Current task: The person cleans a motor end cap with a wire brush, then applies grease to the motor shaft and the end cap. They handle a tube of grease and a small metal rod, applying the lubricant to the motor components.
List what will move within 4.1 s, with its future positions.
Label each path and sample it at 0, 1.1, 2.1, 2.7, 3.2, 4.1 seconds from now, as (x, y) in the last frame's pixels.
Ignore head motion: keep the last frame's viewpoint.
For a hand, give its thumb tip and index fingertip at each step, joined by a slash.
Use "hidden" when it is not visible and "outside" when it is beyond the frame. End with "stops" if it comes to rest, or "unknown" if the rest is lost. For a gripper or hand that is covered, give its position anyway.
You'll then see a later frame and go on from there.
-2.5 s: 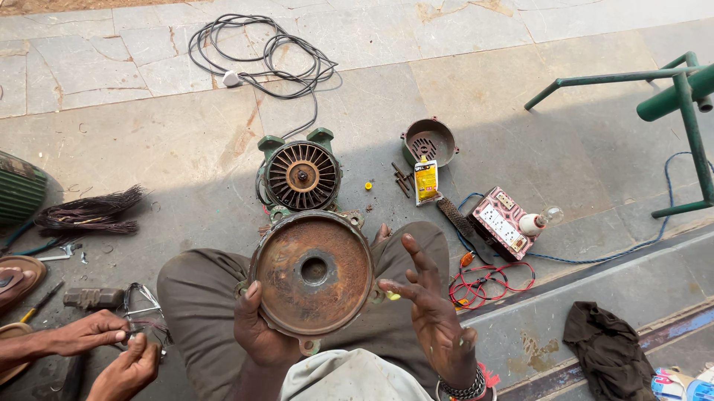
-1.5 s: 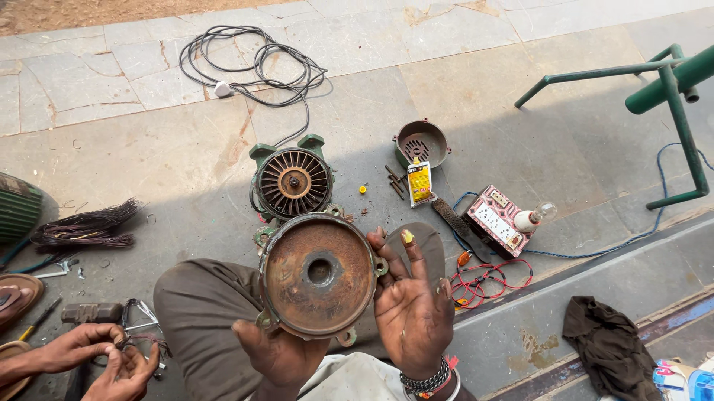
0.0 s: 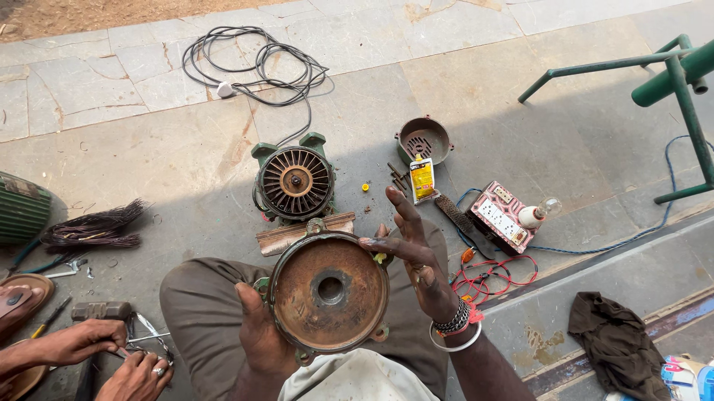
round green motor end cap with rusty inner face: (329, 292) (317, 273) (314, 265) (311, 262) (325, 262) (324, 286)
left hand: (235, 284)/(297, 254) (248, 278)/(293, 256) (250, 284)/(281, 260) (250, 284)/(285, 255) (240, 298)/(314, 259) (242, 288)/(290, 264)
right hand: (431, 275)/(368, 244) (386, 300)/(365, 249) (371, 334)/(375, 260) (349, 339)/(366, 262) (424, 256)/(394, 216) (404, 323)/(383, 239)

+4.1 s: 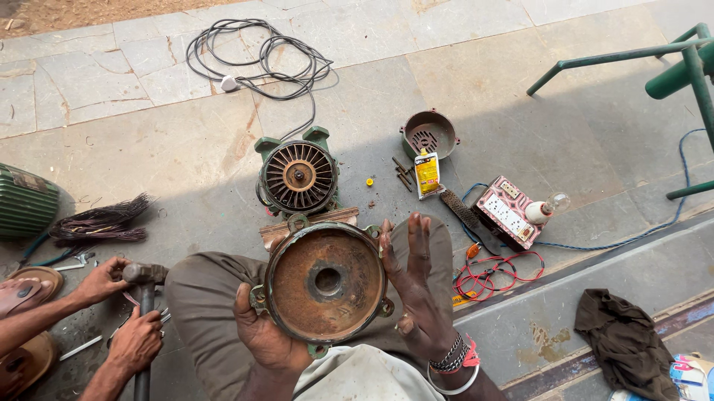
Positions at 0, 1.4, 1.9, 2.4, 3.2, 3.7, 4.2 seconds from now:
round green motor end cap with rusty inner face: (326, 283) (312, 287) (314, 288) (322, 294) (335, 301) (344, 301) (346, 288)
left hand: (243, 285)/(291, 261) (232, 289)/(281, 268) (233, 291)/(277, 264) (241, 283)/(289, 256) (269, 281)/(324, 259) (301, 269)/(347, 244) (313, 263)/(334, 237)
right hand: (404, 322)/(384, 237) (420, 319)/(377, 261) (402, 323)/(369, 258) (407, 306)/(372, 258) (412, 288)/(365, 254) (340, 355)/(321, 290) (330, 332)/(332, 256)

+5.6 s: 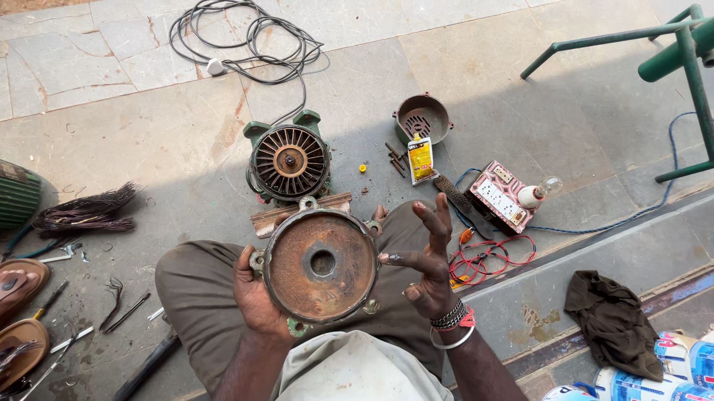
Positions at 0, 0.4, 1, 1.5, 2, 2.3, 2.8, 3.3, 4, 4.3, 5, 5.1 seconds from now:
round green motor end cap with rusty inner face: (321, 265) (321, 265) (328, 276) (330, 282) (332, 287) (333, 287) (340, 281) (320, 262) (308, 275) (318, 268) (348, 293) (346, 300)
left hand: (250, 252)/(289, 228) (248, 252)/(288, 231) (251, 264)/(287, 232) (247, 279)/(285, 238) (257, 274)/(303, 234) (273, 277)/(318, 225) (287, 268)/(330, 221) (248, 251)/(288, 208) (236, 267)/(276, 213) (244, 253)/(292, 225) (293, 260)/(351, 251) (302, 259)/(358, 255)
right hand: (398, 305)/(377, 267) (407, 319)/(386, 266) (412, 282)/(387, 253) (407, 278)/(374, 237) (386, 275)/(363, 234) (332, 293)/(323, 241) (325, 317)/(319, 257) (374, 319)/(368, 273) (319, 291)/(318, 234) (402, 265)/(391, 220) (421, 287)/(403, 252) (423, 304)/(400, 262)

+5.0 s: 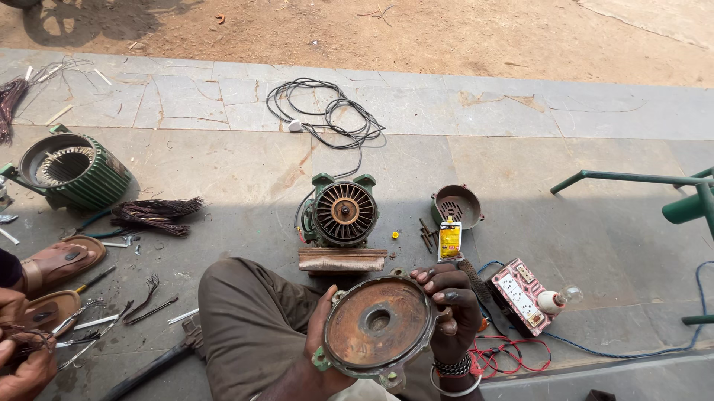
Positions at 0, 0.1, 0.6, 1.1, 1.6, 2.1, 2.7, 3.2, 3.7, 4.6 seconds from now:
round green motor end cap with rusty inner face: (378, 325) (377, 329) outside outside (324, 315) (358, 273) (340, 219) (328, 259) (367, 266) (373, 316)
left hand: (334, 290)/(383, 295) (342, 290)/(389, 299) (308, 318)/(329, 286) outside/(246, 381) (283, 240)/(307, 229) (372, 177)/(383, 195) (346, 257)/(280, 147) (370, 239)/(356, 174) (373, 236)/(387, 214) (372, 340)/(354, 239)
right hand: (447, 326)/(435, 296) (449, 334)/(434, 301) outside/(459, 367) (390, 394)/(385, 372) (402, 260)/(388, 268) (432, 264)/(407, 270) (404, 258)/(378, 253) (387, 263)/(398, 236) (368, 254)/(368, 232) (386, 327)/(360, 300)

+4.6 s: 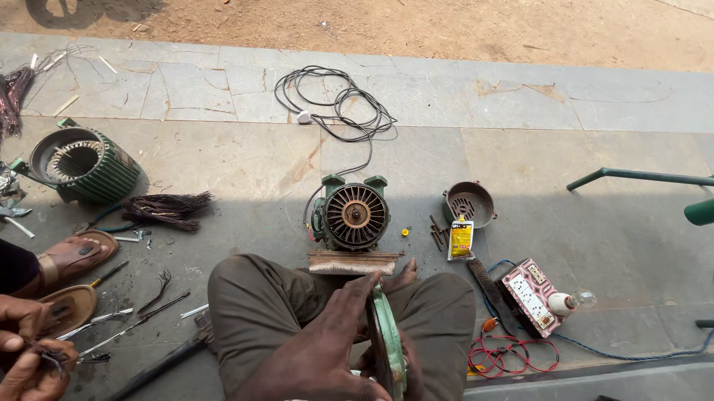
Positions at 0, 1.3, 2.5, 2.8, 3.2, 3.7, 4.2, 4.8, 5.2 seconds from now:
round green motor end cap with rusty inner face: (387, 343) (360, 238) (357, 207) (357, 207) (358, 209) (360, 211) (359, 211) (352, 211) (352, 211)
left hand: (389, 383)/(370, 272) (337, 261)/(323, 184) (350, 224)/(321, 170) (347, 226)/(322, 167) (346, 226)/(322, 168) (348, 231)/(327, 170) (353, 231)/(327, 173) (346, 246)/(315, 191) (366, 284)/(368, 269)
right hand: (399, 350)/(372, 316) (361, 269)/(389, 197) (365, 222)/(369, 161) (363, 224)/(370, 164) (365, 230)/(376, 167) (370, 238)/(396, 180) (370, 240)/(394, 182) (443, 208)/(457, 195) (450, 220)/(495, 205)

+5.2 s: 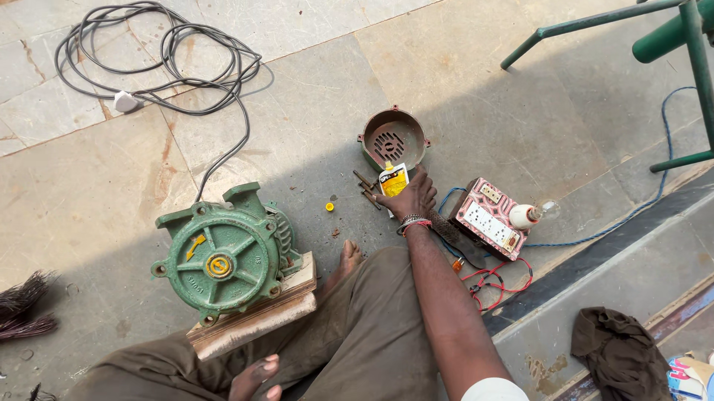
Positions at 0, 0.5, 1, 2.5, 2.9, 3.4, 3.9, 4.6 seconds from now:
yellow and white grease tube: (394, 183) (353, 224) (350, 257) (330, 305) (358, 273) (351, 258) (351, 255) (351, 251)
long metal bolt: hidden hidden hidden (424, 236) (436, 274) (400, 240) (375, 192) hidden
left hand: (281, 366)/(274, 350) (389, 214)/(356, 196) (379, 236)/(370, 228) (344, 314)/(342, 279) (382, 303)/(384, 266) (371, 273)/(335, 237) (370, 262)/(365, 248) (365, 253)/(341, 238)
right hand: (373, 197)/(423, 155) (394, 194)/(411, 161) (391, 186)/(398, 168) (437, 224)/(449, 211) (450, 254)/(463, 237) (404, 223)/(418, 208) (376, 201)/(380, 191) (352, 237)/(339, 217)

